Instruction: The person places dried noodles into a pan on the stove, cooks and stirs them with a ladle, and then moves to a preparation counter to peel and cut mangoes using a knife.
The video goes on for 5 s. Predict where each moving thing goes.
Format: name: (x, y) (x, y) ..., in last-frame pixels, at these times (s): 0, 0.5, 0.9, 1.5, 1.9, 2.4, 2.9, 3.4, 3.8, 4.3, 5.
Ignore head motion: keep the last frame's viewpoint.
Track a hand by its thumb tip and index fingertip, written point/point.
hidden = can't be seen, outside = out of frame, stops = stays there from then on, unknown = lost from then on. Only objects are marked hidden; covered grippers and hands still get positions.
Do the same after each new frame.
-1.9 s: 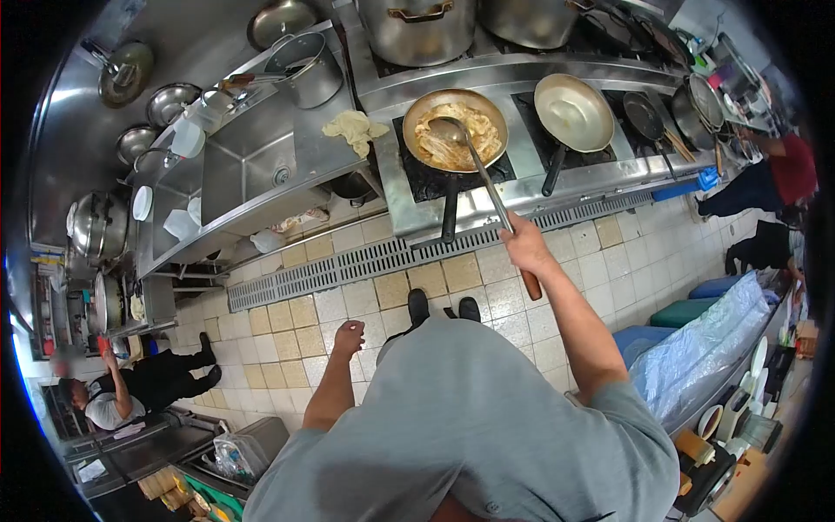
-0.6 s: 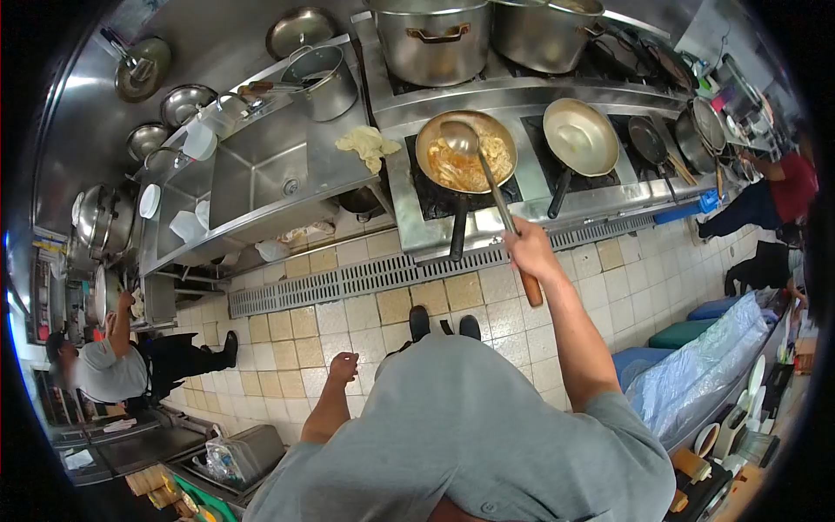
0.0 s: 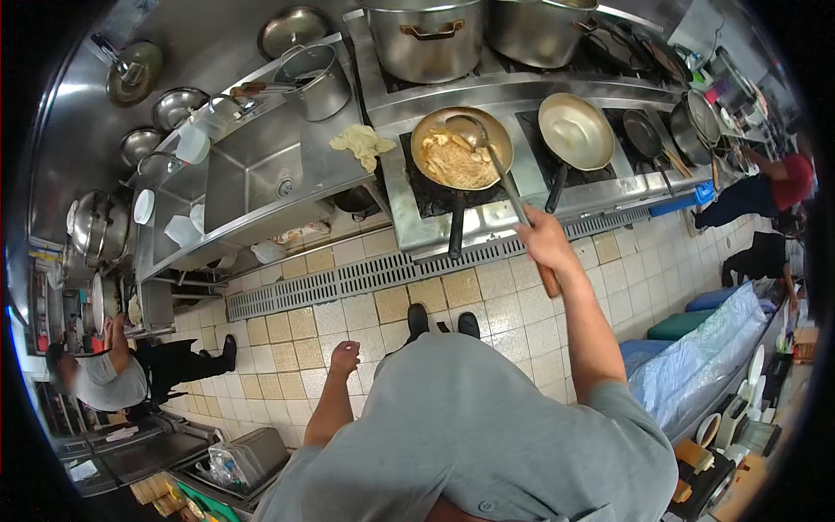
long steel ladle with wooden handle: (506, 180) (519, 213) (489, 220) (475, 207) (477, 201) (524, 164) (522, 164) (523, 171) stops
left hand: (359, 344)/(357, 346) (353, 342)/(353, 347) (446, 224)/(455, 231) (458, 224)/(463, 235) (404, 272)/(416, 282) (354, 360)/(354, 369) (420, 310)/(412, 305) (497, 235)/(484, 241) (503, 237)/(495, 241) stops
right hand: (522, 225)/(520, 208) (540, 266)/(537, 245) (508, 280)/(512, 257) (487, 261)/(485, 246) (495, 252)/(497, 229) (523, 207)/(525, 200) (530, 203)/(542, 190) (520, 383)/(524, 381) (521, 420)/(517, 419) (518, 384)/(515, 382) (525, 392)/(521, 392)

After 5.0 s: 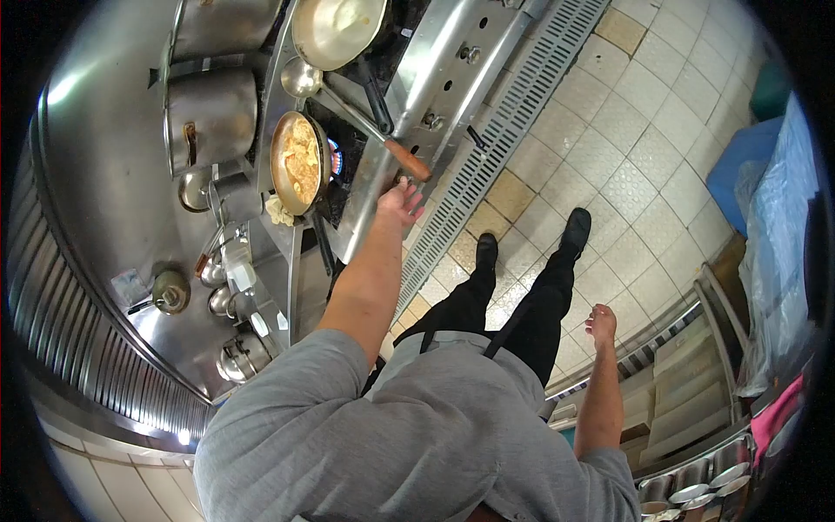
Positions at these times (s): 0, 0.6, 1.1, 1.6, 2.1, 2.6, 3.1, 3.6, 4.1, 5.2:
glass lid with black knob: (132, 166) (132, 166) (132, 166) (167, 77) (237, 186) (274, 191) (277, 191) (291, 165) (286, 174) (289, 165)
left hand: (406, 178)/(409, 182) (394, 288)/(394, 297) (396, 305)/(401, 302) (458, 357)/(467, 356) (511, 374)/(518, 371) (493, 414)/(501, 409) (466, 413)/(475, 410) (462, 428)/(467, 427) (387, 416)/(393, 414) (395, 413)/(402, 411)
right hand: (596, 308)/(595, 306) (544, 299)/(559, 289) (119, 147)/(117, 129) (156, 83)/(158, 75) (232, 185)/(225, 185) (276, 188)/(269, 186) (245, 200)/(233, 188) (283, 157)/(278, 148) (276, 165)/(278, 152) (280, 154)/(283, 149)

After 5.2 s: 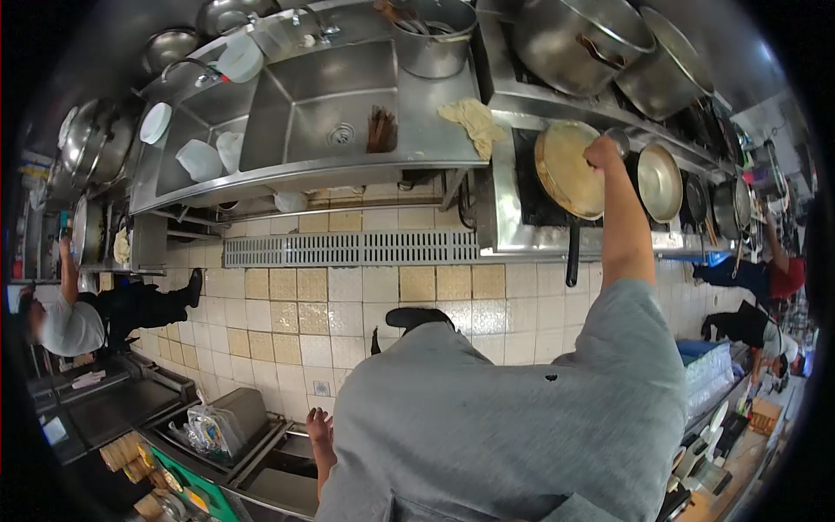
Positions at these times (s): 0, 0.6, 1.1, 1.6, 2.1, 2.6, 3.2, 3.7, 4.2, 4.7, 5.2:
left hand: (317, 408)/(317, 407) (307, 400)/(307, 396) (304, 377)/(301, 370) (358, 390)/(359, 383) (307, 452)/(309, 448) outside outside outside outside outside outside
right hand: (589, 158)/(593, 162) (582, 158)/(583, 158) (493, 177)/(504, 160) (395, 330)/(407, 329) (271, 445)/(279, 444) (260, 344)/(263, 341) (214, 436)/(215, 432) outside outside outside outside

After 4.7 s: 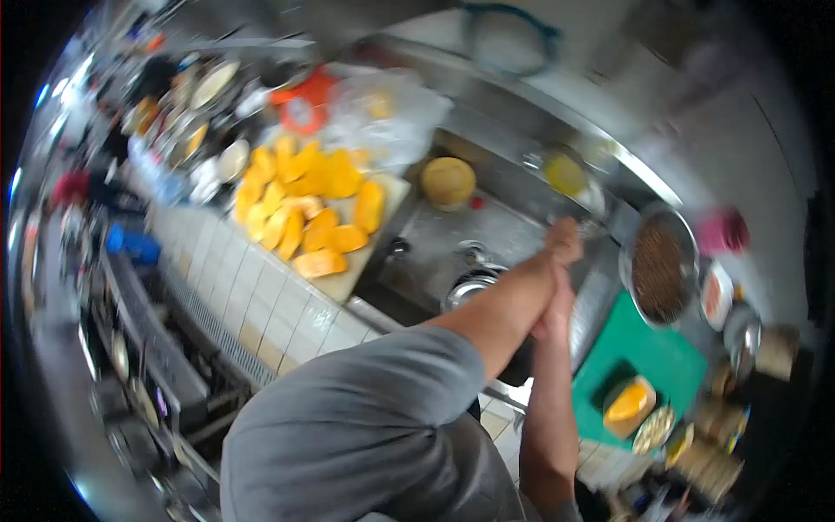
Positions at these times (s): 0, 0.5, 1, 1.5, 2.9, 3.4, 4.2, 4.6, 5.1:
square tan bowl of unpeeled mango slices: (678, 446) (678, 446) (678, 446) (678, 446) (664, 452) (632, 447) (636, 439) (636, 431) (636, 431)
square tan bowl of peeled mango slices: (629, 406) (629, 406) (629, 406) (629, 406) (629, 406) (633, 400) (605, 398) stops
small knife with black handle: hidden hidden (664, 444) (664, 444) (660, 476) (641, 469) (656, 429) (670, 440) (583, 475)
yellow mango slice: hidden hidden hidden hidden hidden hidden hidden (645, 449) (551, 495)
left hand: (577, 243)/(573, 237) (510, 157)/(527, 172) (512, 156)/(511, 151) (469, 273)/(466, 264) (626, 450)/(619, 443) (620, 414)/(617, 409) (536, 433)/(533, 425) (524, 469)/(528, 458) (560, 480)/(564, 478)
right hand: (558, 259)/(548, 254) (555, 266)/(554, 263) (572, 491)/(572, 482) (613, 478)/(611, 473) (658, 475)/(653, 474) (630, 478)/(629, 476) (641, 444)/(653, 442) (646, 456)/(649, 450) (573, 493)/(577, 483)

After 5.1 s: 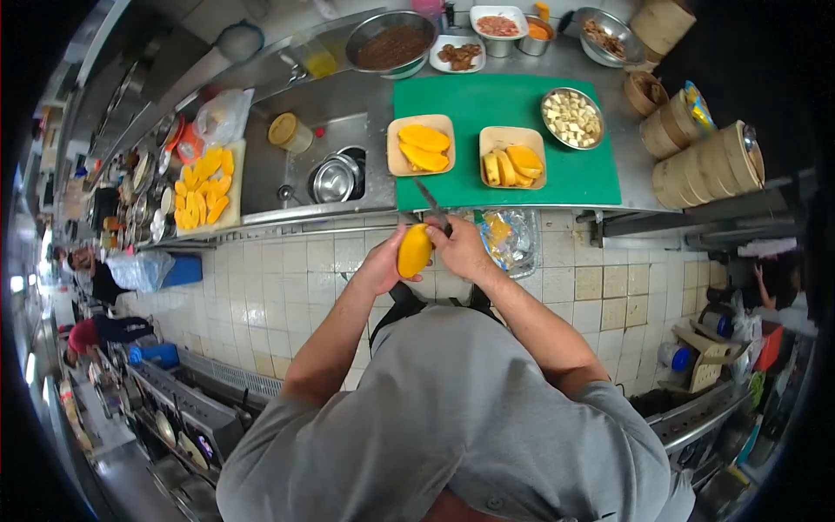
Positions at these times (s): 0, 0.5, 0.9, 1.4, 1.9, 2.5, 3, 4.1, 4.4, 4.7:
small knife with black handle: (434, 209) (419, 209) (367, 235) (410, 203) (464, 207) (396, 210) (444, 191) (564, 221) (537, 224) (471, 244)
yellow mango slice: (414, 251) (388, 237) (334, 240) (348, 226) (357, 214) (391, 233) (388, 222) (388, 195) (400, 206) (411, 209)
strip of mango peel: hidden hidden hidden hidden hidden hidden (413, 200) (529, 242) hidden hidden
left hand: (397, 221)/(428, 232) (371, 240)/(383, 235) (322, 243)/(331, 227) (343, 211)/(352, 213) (349, 205)/(367, 190) (391, 246)/(401, 215) (377, 212)/(394, 203) (384, 172)/(385, 166) (399, 181)/(399, 172) (404, 181)/(408, 187)
right hand: (431, 231)/(432, 221) (398, 231)/(399, 229) (345, 225)/(345, 222) (387, 224)/(391, 214) (452, 223)/(447, 216) (403, 230)/(408, 222) (418, 198)/(421, 194) (536, 239)/(543, 232) (526, 245)/(531, 242) (460, 249)/(466, 234)

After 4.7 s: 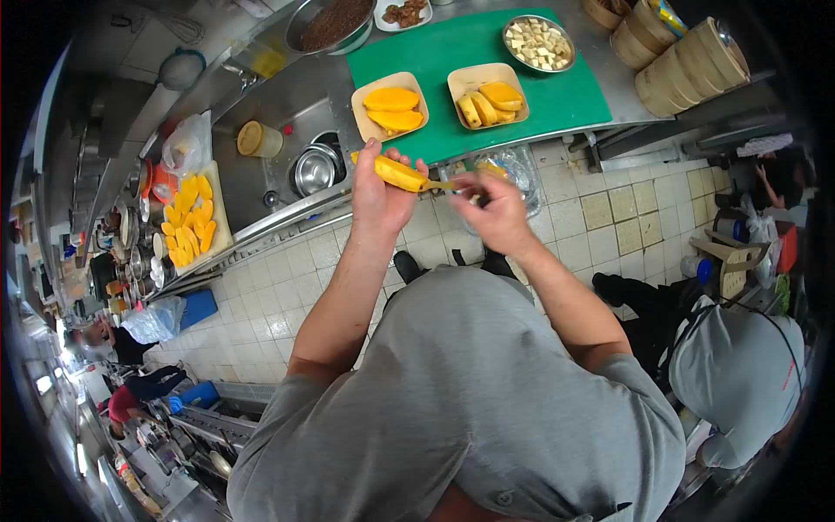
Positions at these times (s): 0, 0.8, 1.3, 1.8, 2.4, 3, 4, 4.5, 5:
small knife with black handle: (467, 191) (470, 166) (501, 130) (440, 117) (369, 174) (330, 166) (449, 155) (502, 193) (461, 154)
yellow mango slice: (394, 171) (420, 177) (379, 97) (372, 115) stops
yellow mango slice: hidden (500, 93) (500, 93) (460, 111) (349, 163) (334, 224) (386, 178) (338, 175) (378, 191)
strip of mango peel: hidden hidden hidden hidden hidden hidden (400, 172) (476, 176) hidden
left hand: (377, 144)/(384, 149) (412, 152)/(400, 145) (379, 89)/(338, 81) (266, 156)/(294, 121) (305, 190)/(346, 171) (299, 234)/(318, 218) (375, 164)/(384, 161) (315, 163)/(330, 156) (393, 200)/(387, 166)
right hand: (457, 198)/(459, 181) (455, 189)/(456, 183) (500, 151)/(504, 118) (468, 124)/(446, 94) (352, 183)/(346, 150) (329, 198)/(329, 197) (418, 168)/(416, 162) (495, 169)/(493, 163) (451, 179)/(445, 167)

